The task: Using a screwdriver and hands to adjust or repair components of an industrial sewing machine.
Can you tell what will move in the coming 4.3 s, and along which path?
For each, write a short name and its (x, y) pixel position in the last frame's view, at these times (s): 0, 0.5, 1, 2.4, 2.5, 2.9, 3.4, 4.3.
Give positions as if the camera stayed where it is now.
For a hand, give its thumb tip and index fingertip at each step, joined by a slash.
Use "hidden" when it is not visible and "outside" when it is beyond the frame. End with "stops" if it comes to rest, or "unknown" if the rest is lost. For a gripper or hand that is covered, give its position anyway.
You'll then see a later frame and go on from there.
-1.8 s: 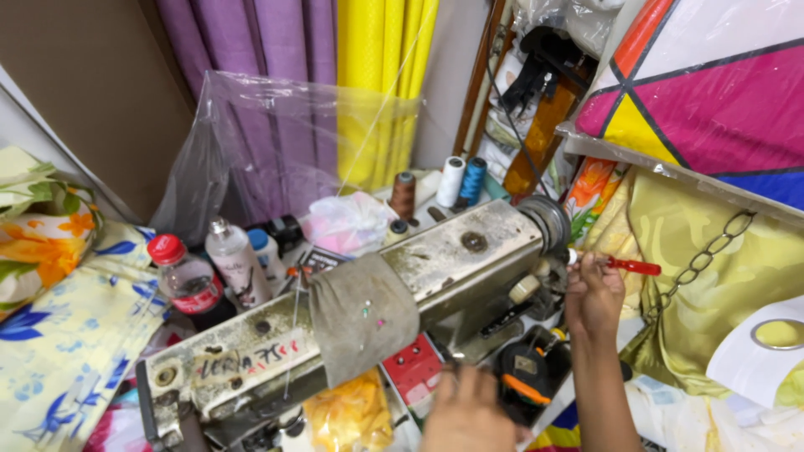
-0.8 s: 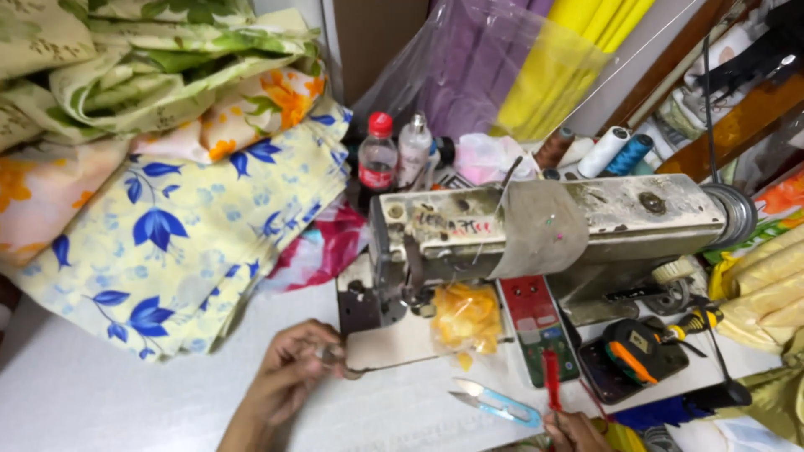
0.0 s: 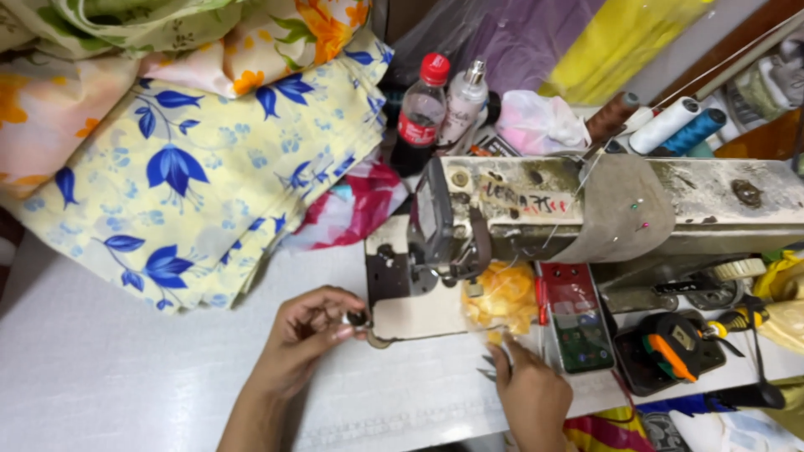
small metal bobbin with white thread: (354, 320) (358, 309) (355, 312) (342, 319) (341, 321) (334, 310) (335, 302) (362, 335)
light blue thread snips: (492, 369) (492, 369) (522, 380) (391, 350) (384, 349) (370, 368) (331, 386) (331, 386)
left hand: (354, 330)/(361, 307) (359, 317)/(365, 294) (354, 316)/(361, 295) (343, 333)/(350, 308) (342, 333)/(349, 309) (333, 316)/(342, 297) (338, 304)/(336, 296) (364, 338)/(371, 314)

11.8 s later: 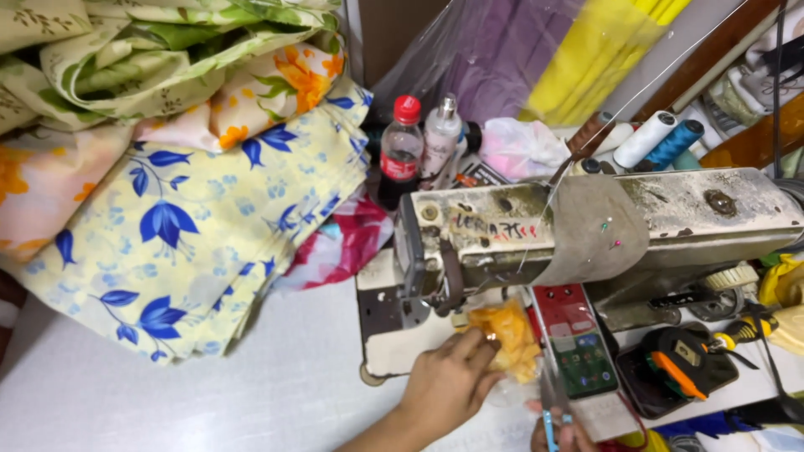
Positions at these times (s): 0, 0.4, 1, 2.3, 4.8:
light blue thread snips: (554, 408) (522, 414) (522, 410) (549, 325) (631, 358)
left hand: (505, 375)/(496, 347) (496, 353)/(495, 351) (492, 366)/(489, 372) (480, 364)/(482, 356) (489, 330)/(503, 333)
right hand: (562, 428)/(539, 417) (482, 368)/(489, 380) (506, 399)/(520, 422) (522, 295)/(535, 319) unknown

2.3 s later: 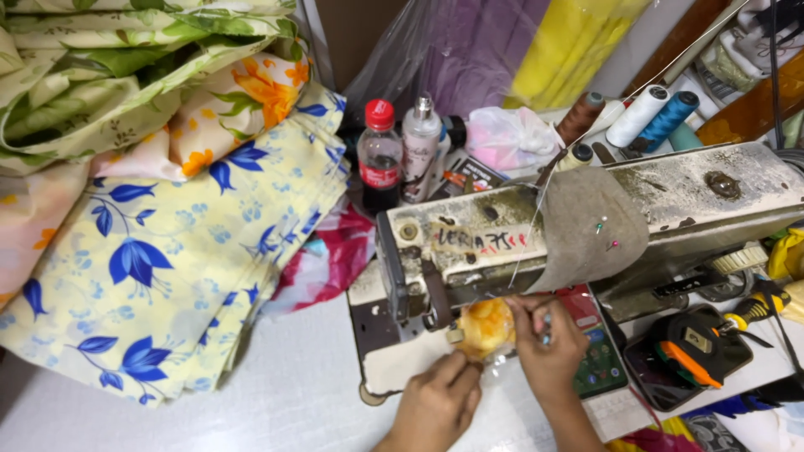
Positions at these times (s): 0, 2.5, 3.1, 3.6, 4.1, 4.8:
light blue thread snips: (546, 330) (636, 354) stops
strand of white sewing thread: hidden hidden hidden hidden (435, 365) (431, 334)
left hand: (477, 380)/(479, 371) (482, 345)/(498, 346) (430, 390)/(449, 387) (459, 408)/(462, 414) (463, 362)/(447, 376) (451, 328)/(446, 343)

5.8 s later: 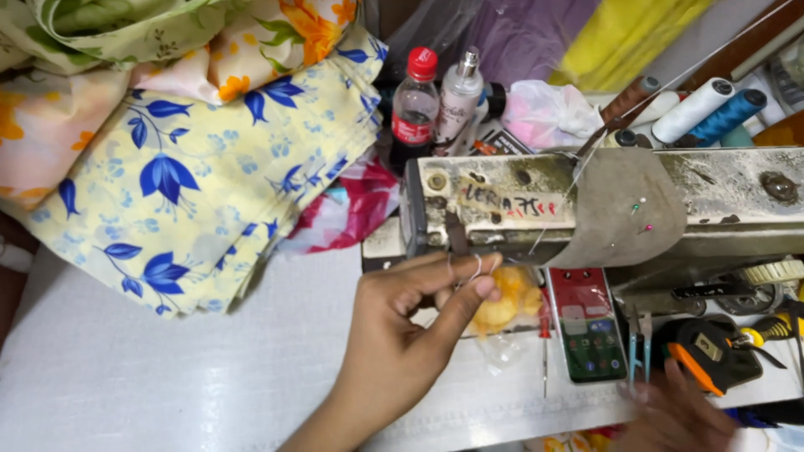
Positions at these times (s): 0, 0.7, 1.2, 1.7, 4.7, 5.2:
light blue thread snips: (639, 345) (639, 345) (639, 345) (639, 345) (696, 406) (638, 416)
strand of white sewing thread: (475, 266) (493, 245) (469, 240) (459, 270) hidden hidden
left hand: (492, 284)/(505, 269) (514, 275)/(517, 232) (464, 274)/(490, 231) (445, 306)/(477, 253) (503, 408)/(504, 417) (570, 396)/(562, 400)
right hand: (576, 377)/(629, 342) (448, 324)/(460, 313) (444, 319)/(466, 317) (459, 323)/(477, 323) (698, 420)/(705, 395) unknown

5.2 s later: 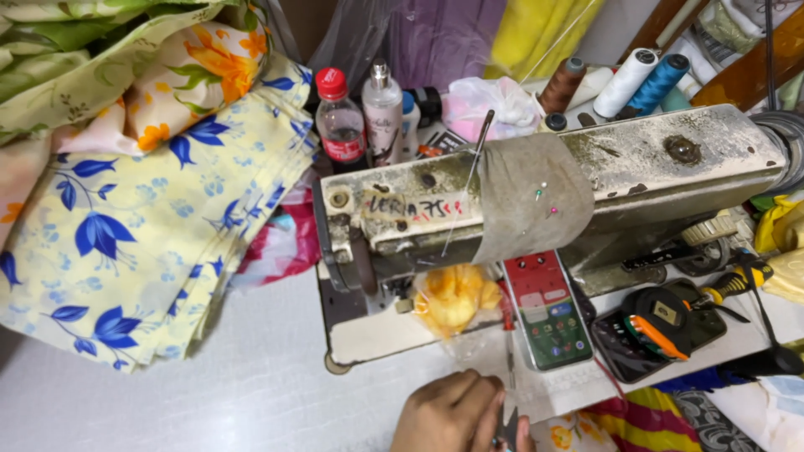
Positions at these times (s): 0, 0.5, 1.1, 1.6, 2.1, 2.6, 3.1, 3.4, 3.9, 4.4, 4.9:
light blue thread snips: (583, 398) (496, 425) (490, 374) (490, 374) (490, 374) (490, 374) (490, 374) hidden hidden hidden hidden
strand of white sewing thread: hidden hidden hidden (436, 403) (413, 394) (415, 321) (380, 286) stops
left hand: (501, 391)/(498, 396) (489, 425)/(482, 429) (468, 425)/(453, 407) (383, 415)/(375, 386) (383, 427)/(376, 422) (343, 326)/(336, 321) (351, 294)/(355, 290) (352, 293)/(362, 293) (357, 288)/(363, 293) (358, 292)/(360, 298) (359, 293)/(357, 297)

